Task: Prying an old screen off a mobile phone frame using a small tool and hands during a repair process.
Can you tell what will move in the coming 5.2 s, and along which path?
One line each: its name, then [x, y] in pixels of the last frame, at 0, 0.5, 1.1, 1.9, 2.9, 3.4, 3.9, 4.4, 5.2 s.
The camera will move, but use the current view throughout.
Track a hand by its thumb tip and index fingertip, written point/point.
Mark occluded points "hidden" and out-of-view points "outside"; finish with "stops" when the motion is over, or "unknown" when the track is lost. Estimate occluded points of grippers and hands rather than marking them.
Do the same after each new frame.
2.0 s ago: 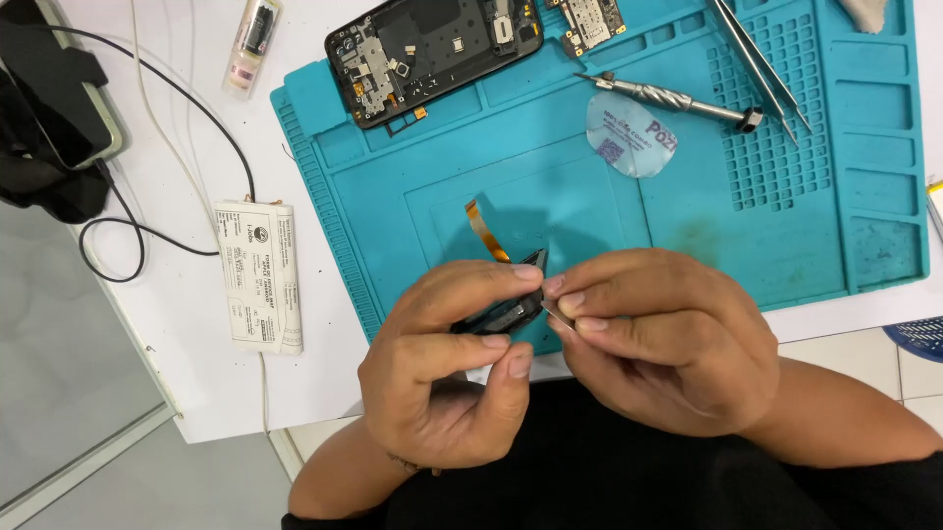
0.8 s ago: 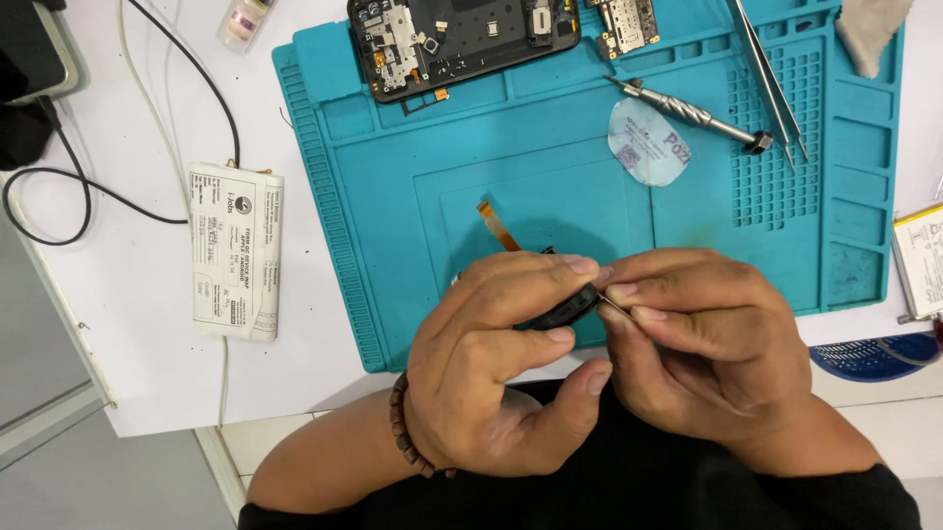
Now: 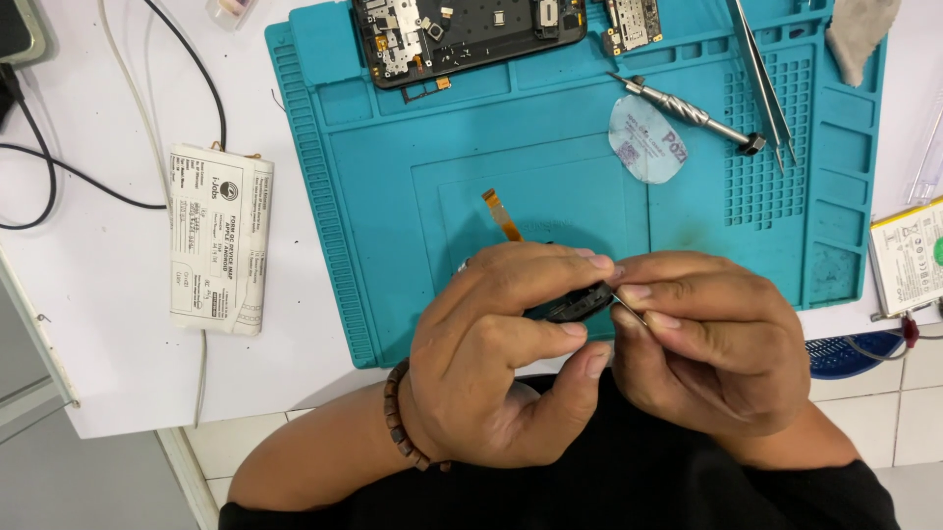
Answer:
black phone frame with screen and orange flex cable: [551, 308] [558, 302] [561, 304] [557, 294] [549, 289] [550, 295] [551, 292] [551, 292] [550, 302]
thin metal razor blade: [629, 309] [633, 301] [636, 299] [630, 290] [624, 285] stops
left hand: [598, 345]/[567, 340] [606, 346]/[577, 335] [610, 351]/[579, 337] [602, 337]/[577, 331] [584, 325]/[563, 319] [589, 332]/[562, 326] [581, 325]/[562, 323] [578, 327]/[565, 323] [588, 349]/[564, 339]
right hand: [625, 314]/[655, 322] [621, 306]/[663, 321] [629, 298]/[669, 318] [624, 294]/[659, 311] [620, 281]/[658, 291] [613, 295]/[656, 323] [620, 284]/[658, 300] [619, 292]/[658, 314] [619, 285]/[656, 309]

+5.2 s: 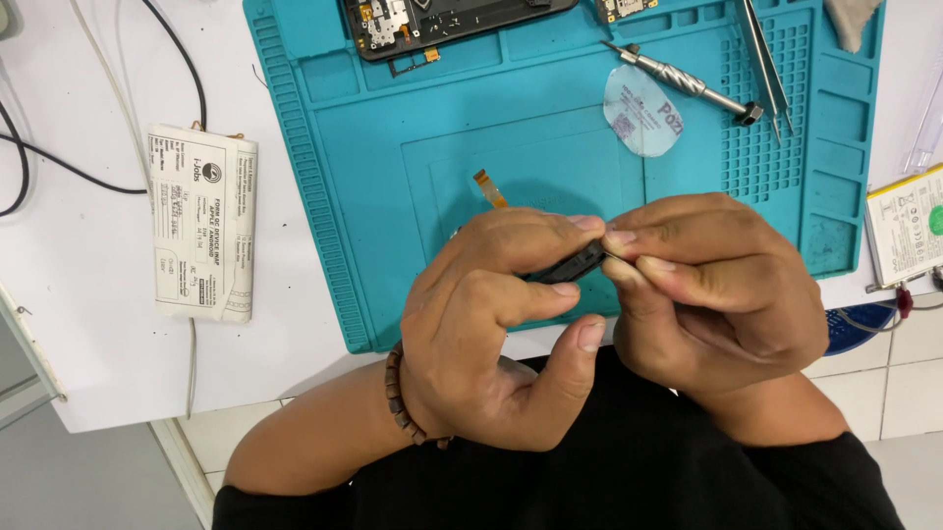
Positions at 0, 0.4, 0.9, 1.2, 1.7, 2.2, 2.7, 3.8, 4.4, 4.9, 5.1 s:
black phone frame with screen and orange flex cable: [547, 271] [543, 261] [535, 245] [537, 246] [535, 259] [540, 261] [549, 258] [548, 270] [551, 270] [526, 265] [519, 266]
thin metal razor blade: [620, 259] [619, 256] [616, 232] [618, 239] [615, 264] [607, 253] [599, 247] [576, 247] [621, 282] [620, 266] [617, 273]
left hand: [587, 314]/[563, 305] [573, 296]/[558, 293] [557, 270]/[544, 268] [559, 274]/[546, 272] [557, 288]/[548, 281] [562, 285]/[551, 282] [578, 282]/[565, 281] [591, 292]/[573, 294] [558, 300]/[555, 293] [464, 321]/[466, 299] [463, 314]/[449, 294]
right hand: [617, 254]/[656, 276] [611, 252]/[656, 262] [621, 216]/[646, 230] [622, 232]/[643, 223] [631, 234]/[630, 248] [609, 243]/[609, 246] [612, 236]/[602, 246] [590, 241]/[587, 248] [619, 258]/[622, 260] [622, 243]/[624, 247] [618, 253]/[616, 255]

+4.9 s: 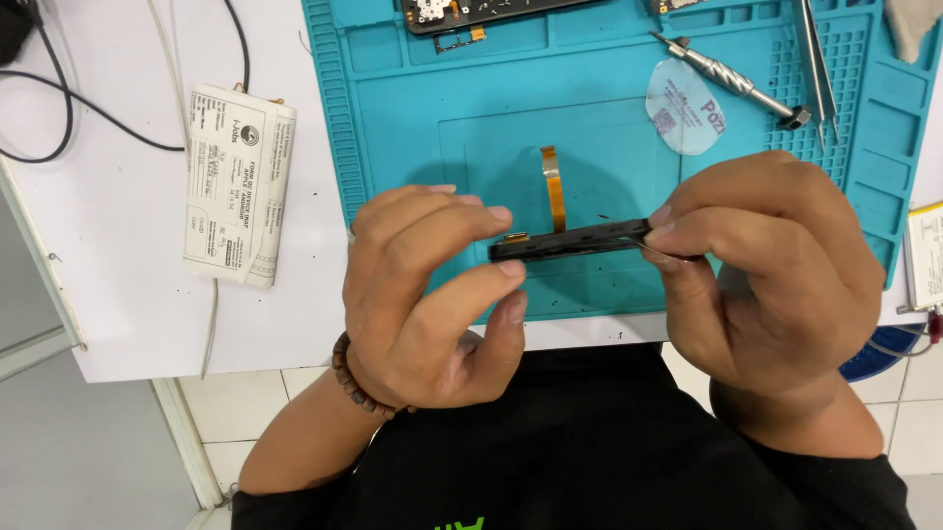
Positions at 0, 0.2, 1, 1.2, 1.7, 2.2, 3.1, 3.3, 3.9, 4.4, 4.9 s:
black phone frame with screen and orange flex cable: [570, 241] [563, 241] [571, 245] [571, 240] [568, 237] [588, 230] [593, 227] [595, 227] [598, 223] [593, 219] [590, 218]
thin metal razor blade: [665, 252] [661, 258] [676, 260] [675, 252] [670, 246] [674, 240] [664, 235] [663, 234] [668, 222] stops
left hand: [503, 292]/[508, 269] [507, 282]/[493, 262] [515, 266]/[504, 267] [527, 270]/[509, 263] [563, 287]/[582, 254] [599, 278]/[595, 261] [610, 278]/[606, 252] [614, 280]/[608, 253] [622, 286]/[610, 249] [602, 267]/[605, 248] [591, 244]/[595, 242]
right hand: [670, 228]/[669, 233] [666, 237]/[661, 240] [668, 237]/[668, 243] [665, 230]/[668, 238] [662, 224]/[667, 233] [673, 229]/[710, 236] [663, 219]/[700, 249] [666, 227]/[696, 246] [684, 213]/[692, 243] [680, 201]/[707, 225] [683, 206]/[696, 216]

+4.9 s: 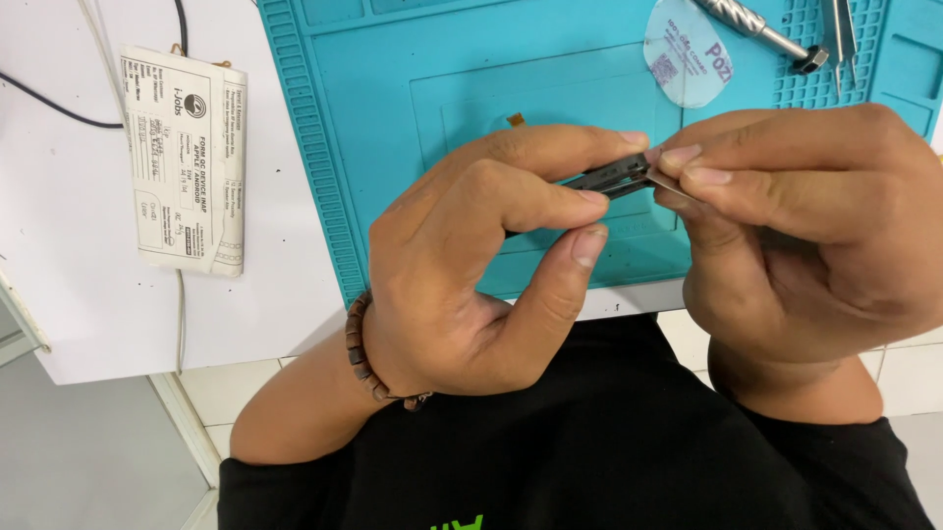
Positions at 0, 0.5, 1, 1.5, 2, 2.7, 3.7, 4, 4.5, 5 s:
black phone frame with screen and orange flex cable: [582, 187] [583, 189] [587, 187] [582, 185] [587, 197] [584, 185] [588, 231] [590, 245] [589, 250] [595, 254]
thin metal razor blade: [669, 185] [670, 196] [663, 190] [658, 187] [671, 196] [686, 193] [662, 226] [661, 235] [657, 240] [665, 242]
left hand: [585, 220]/[590, 217] [587, 220]/[595, 220] [589, 221]/[602, 217] [588, 219]/[592, 220] [582, 225]/[589, 229] [585, 213]/[591, 211] [600, 268]/[600, 259] [601, 281]/[607, 270] [606, 293]/[604, 282] [611, 302]/[615, 283]
right hand: [690, 167]/[704, 178] [678, 170]/[710, 206] [680, 169]/[689, 201] [673, 158]/[679, 195] [688, 160]/[708, 193] [683, 174]/[710, 182] [650, 214]/[699, 236] [645, 231]/[695, 248] [647, 240]/[697, 253] [650, 240]/[700, 257]

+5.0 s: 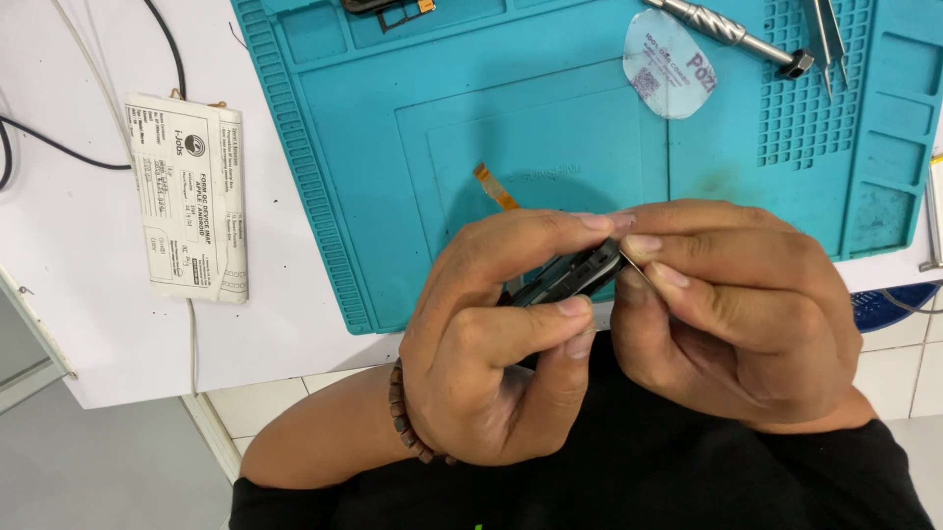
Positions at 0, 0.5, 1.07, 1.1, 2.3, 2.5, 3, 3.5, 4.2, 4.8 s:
black phone frame with screen and orange flex cable: [560, 284] [560, 284] [562, 284] [561, 284] [573, 282] [572, 280] [566, 269] [578, 281] [557, 316] [569, 366]
thin metal razor blade: [635, 266] [633, 265] [635, 265] [634, 266] [637, 258] [638, 254] [646, 254] [660, 291] [641, 322] [624, 339]
left hand: [569, 336]/[570, 318] [572, 327]/[570, 318] [573, 325]/[571, 316] [572, 325]/[570, 315] [590, 328]/[588, 314] [590, 325]/[593, 311] [576, 311]/[575, 303] [592, 323]/[599, 315] [584, 364]/[606, 340] [570, 479]/[612, 404]
right hand: [623, 263]/[666, 283] [623, 255]/[658, 283] [627, 253]/[663, 277] [626, 253]/[662, 278] [639, 249]/[654, 257] [642, 237]/[663, 261] [670, 265]/[672, 245] [690, 264]/[669, 270] [649, 310]/[641, 311] [629, 337]/[621, 333]

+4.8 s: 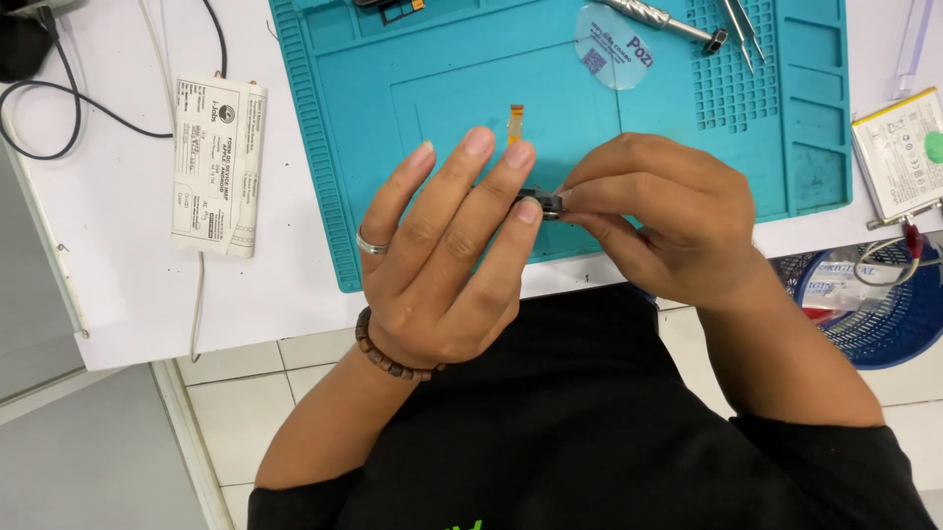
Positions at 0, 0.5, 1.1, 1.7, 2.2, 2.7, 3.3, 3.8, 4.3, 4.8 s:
black phone frame with screen and orange flex cable: [508, 205] [511, 202] [509, 203] [506, 208] [497, 213] [480, 211] [483, 216] [477, 213] [477, 205] [480, 200]
thin metal razor blade: [564, 209] [555, 199] [551, 199] [551, 202] [539, 232] hidden hidden hidden hidden hidden
left hand: [497, 256]/[537, 212] [494, 257]/[532, 223] [536, 239]/[528, 227] [540, 236]/[527, 235] [488, 231]/[513, 227] [454, 251]/[468, 222] [483, 236]/[468, 230] [451, 264]/[454, 227] [453, 257]/[435, 218] [470, 239]/[459, 210]
right hand: [567, 204]/[562, 206] [578, 196]/[561, 201] [582, 182]/[568, 201] [583, 195]/[565, 204] [541, 226]/[553, 221] [528, 223]/[546, 221] [524, 231]/[537, 227] [536, 219]/[546, 207] [538, 212]/[549, 203] [537, 209]/[548, 201]

